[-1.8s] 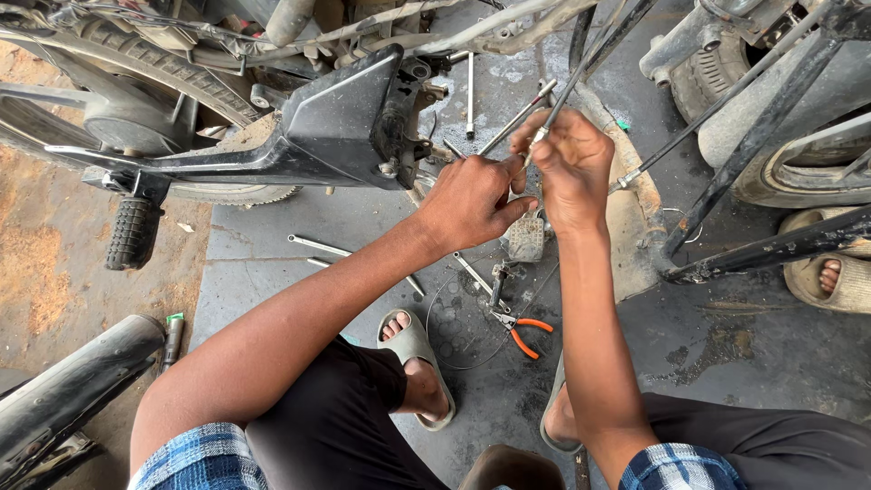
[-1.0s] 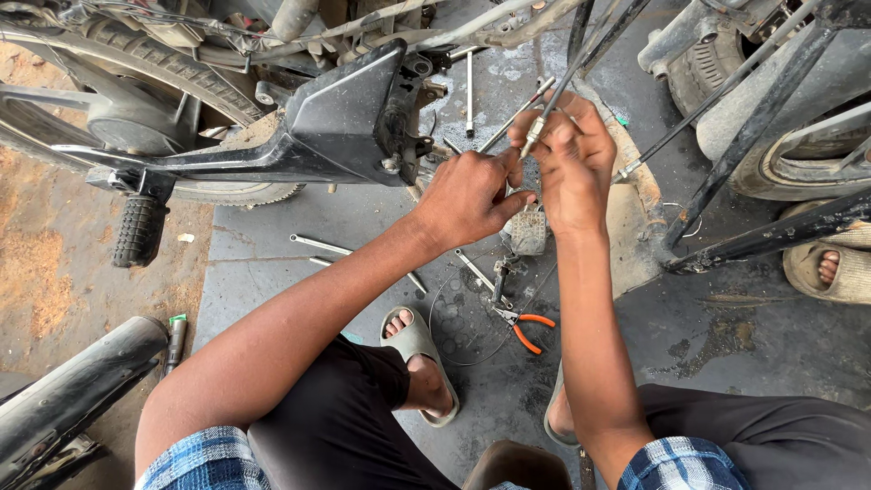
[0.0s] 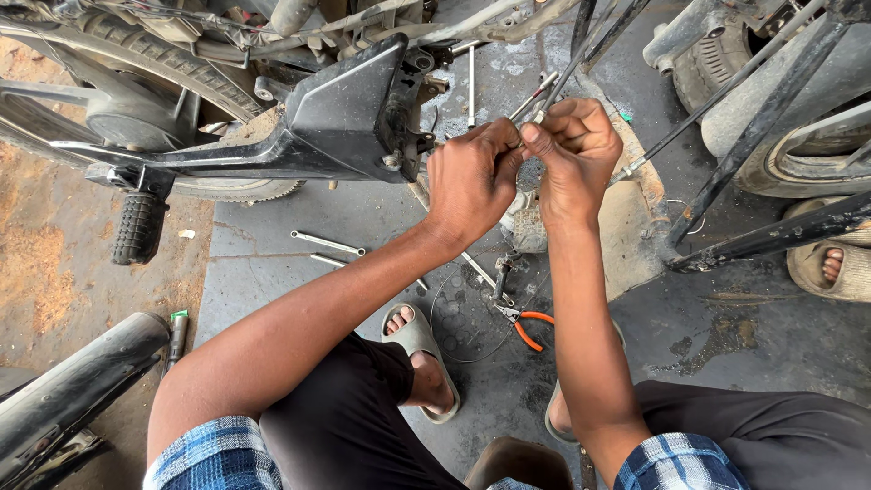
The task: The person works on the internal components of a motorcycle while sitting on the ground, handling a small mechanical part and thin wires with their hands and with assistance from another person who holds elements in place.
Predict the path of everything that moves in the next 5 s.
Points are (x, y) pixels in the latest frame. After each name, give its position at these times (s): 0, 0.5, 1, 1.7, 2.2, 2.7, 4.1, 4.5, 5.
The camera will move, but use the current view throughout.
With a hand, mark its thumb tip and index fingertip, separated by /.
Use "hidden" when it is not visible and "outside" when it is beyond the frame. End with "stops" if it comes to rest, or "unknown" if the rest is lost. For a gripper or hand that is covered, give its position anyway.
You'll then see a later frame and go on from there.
grey control cable with metal end and short inner wire: (540, 116) (550, 123) (544, 116) (541, 119) (549, 124) (553, 123) (555, 134) (558, 139) (554, 144)
left hand: (523, 149)/(509, 150) (536, 154)/(521, 159) (533, 149)/(521, 152) (531, 150)/(516, 153) (539, 155)/(528, 156) (540, 158)/(529, 157) (565, 110)/(579, 126) (561, 117)/(580, 143) (560, 106)/(570, 140)
right hand: (524, 128)/(554, 112) (540, 134)/(562, 112) (533, 128)/(553, 108) (534, 129)/(541, 108) (547, 135)/(550, 110) (547, 129)/(553, 112) (544, 183)/(531, 193) (538, 199)/(519, 213) (511, 240)/(498, 256)

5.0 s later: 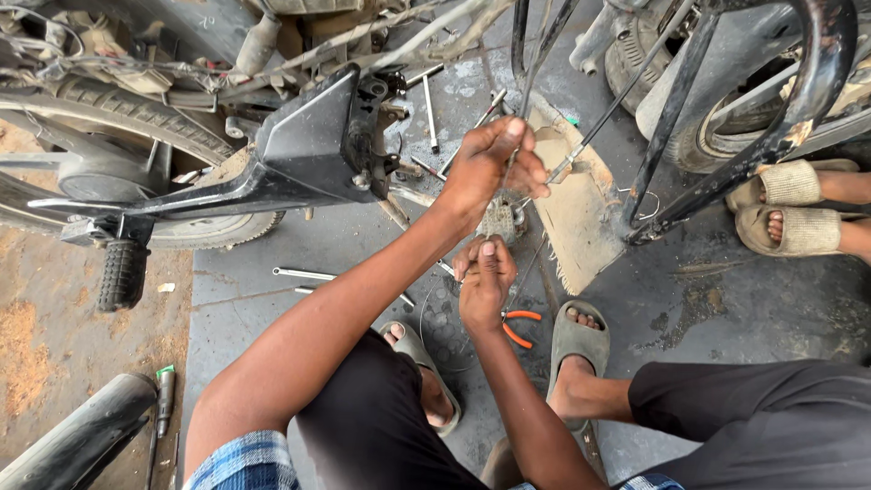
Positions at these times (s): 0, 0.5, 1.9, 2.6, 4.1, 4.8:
grey control cable with metal end and short inner wire: (514, 152) (524, 153) (538, 161) (564, 159) (579, 149) (564, 160)
left hand: (514, 119)/(528, 147) (530, 118)/(542, 147) (543, 137)/(554, 163) (558, 133)/(575, 158) (577, 124)/(590, 150) (557, 126)/(574, 158)
right hand: (490, 244)/(480, 261) (529, 237)/(512, 254) (541, 206)/(527, 220) (559, 200)/(542, 210) (586, 178)/(573, 166) (571, 185)/(552, 180)

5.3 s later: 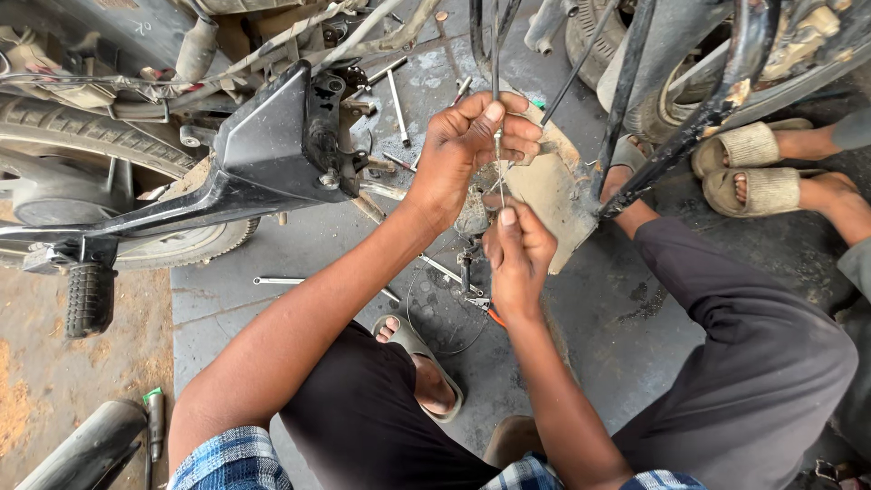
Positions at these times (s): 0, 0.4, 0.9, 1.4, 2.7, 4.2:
black control cable with metal adjuster and long inner wire: (543, 122) (543, 122) (543, 122) (543, 122) (543, 122) (559, 142)
left hand: (500, 105)/(525, 109) (482, 98)/(505, 102) (487, 98)/(514, 96) (492, 129)/(480, 134) (496, 118)/(513, 120) (547, 154)/(552, 165)
right hand: (508, 212)/(486, 205) (492, 240)/(485, 262) (503, 243)/(494, 263) (502, 241)/(493, 259) (495, 224)/(486, 243) (511, 223)/(496, 240)

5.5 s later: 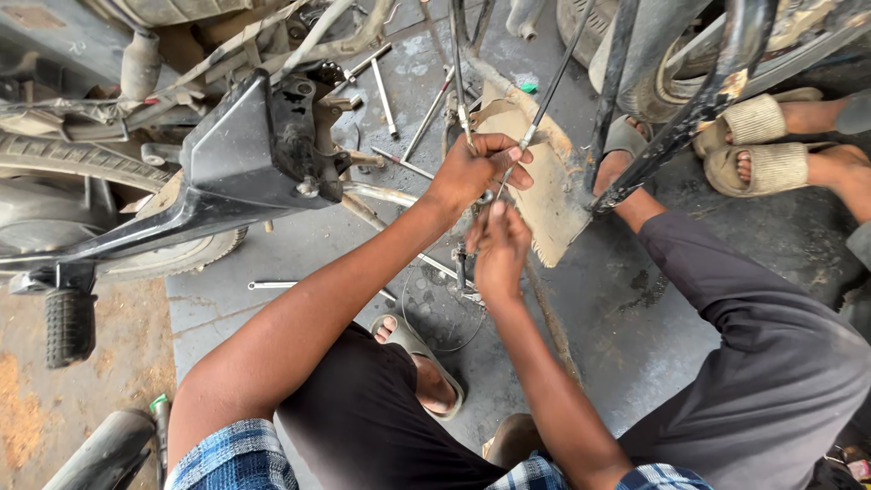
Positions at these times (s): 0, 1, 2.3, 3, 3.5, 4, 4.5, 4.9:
grey control cable with metal end and short inner wire: (463, 120) (460, 120) (463, 122) (455, 126) (458, 121) (453, 115) (344, 88) (337, 66)
left hand: (519, 150)/(527, 160) (508, 146)/(519, 160) (519, 149)/(527, 162) (512, 150)/(519, 164) (516, 149)/(526, 162) (519, 145)/(522, 160) (393, 111)/(351, 91) (467, 151)/(455, 110)
right hand: (503, 206)/(485, 221) (507, 193)/(491, 222) (505, 201)/(486, 214) (496, 202)/(478, 221) (500, 204)/(487, 231) (502, 206)/(498, 230) (505, 212)/(504, 232) (498, 216)/(488, 232)

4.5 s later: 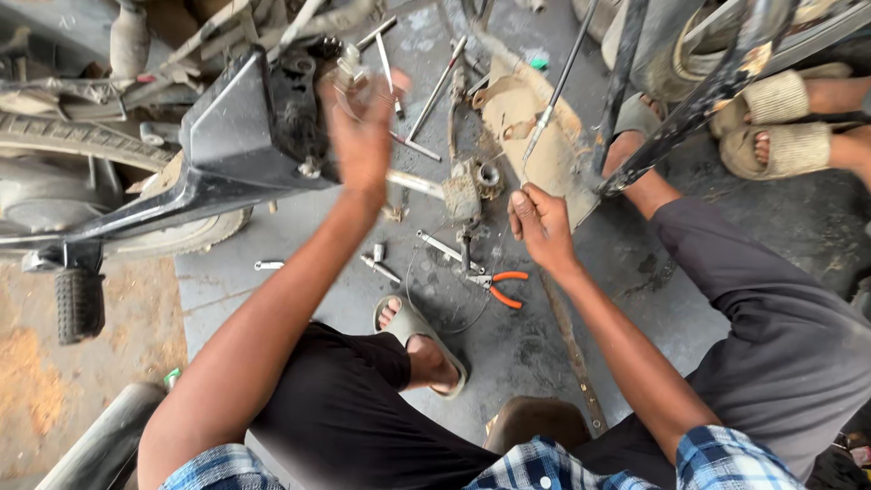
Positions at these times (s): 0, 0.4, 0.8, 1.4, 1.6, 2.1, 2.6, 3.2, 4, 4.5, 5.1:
grey control cable with metal end and short inner wire: (350, 60) (343, 34) stops
left hand: (399, 85)/(356, 63) (475, 128)/(462, 83) (531, 130)/(529, 154) (539, 137)/(539, 168) (530, 139)/(531, 169) (535, 136)/(532, 164) (533, 139)/(533, 165) (536, 140)/(538, 167) (533, 142)/(531, 156) stops
right hand: (514, 193)/(513, 214) (507, 197)/(496, 213) (511, 190)/(499, 216) (516, 180)/(500, 203) (507, 199)/(495, 229) (515, 186)/(494, 215) (504, 188)/(491, 221) (500, 203)/(504, 225) (509, 197)/(508, 217) (500, 193)/(512, 213) (546, 171)/(546, 188)

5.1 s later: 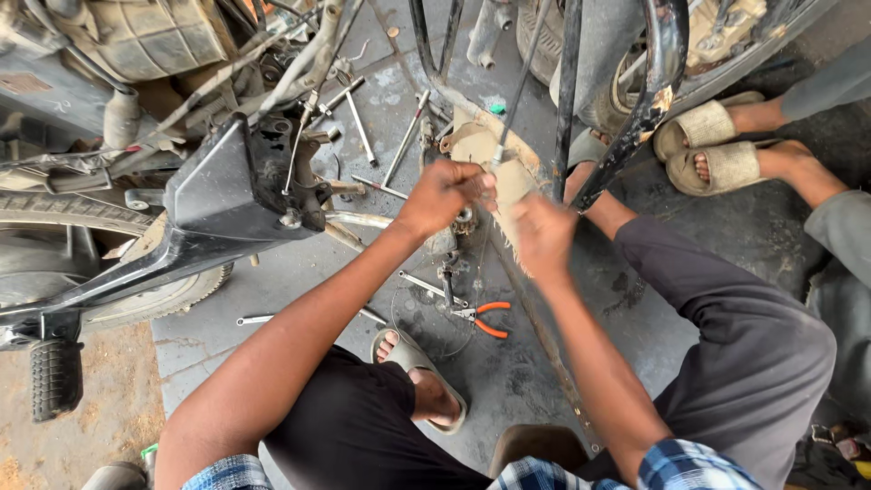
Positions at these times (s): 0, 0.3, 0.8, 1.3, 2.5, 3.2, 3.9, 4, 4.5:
black control cable with metal adjuster and long inner wire: (498, 155) (496, 163) (500, 165) (495, 161) (500, 160) (499, 158) (499, 158) (503, 159) (518, 165)
left hand: (495, 185)/(495, 199) (489, 183)/(489, 202) (494, 192)/(494, 206) (492, 189)/(489, 204) (493, 188)/(493, 201) (488, 188)/(486, 203) (490, 188)/(480, 200) (494, 189)/(485, 199) (504, 204)/(489, 215)
right hand: (506, 211)/(509, 226) (476, 235)/(491, 247) (468, 242)/(456, 254) (472, 238)/(459, 255) (482, 233)/(469, 252) (485, 225)/(472, 238) (488, 211)/(473, 220) (490, 215)/(478, 231) (484, 224)/(471, 240)

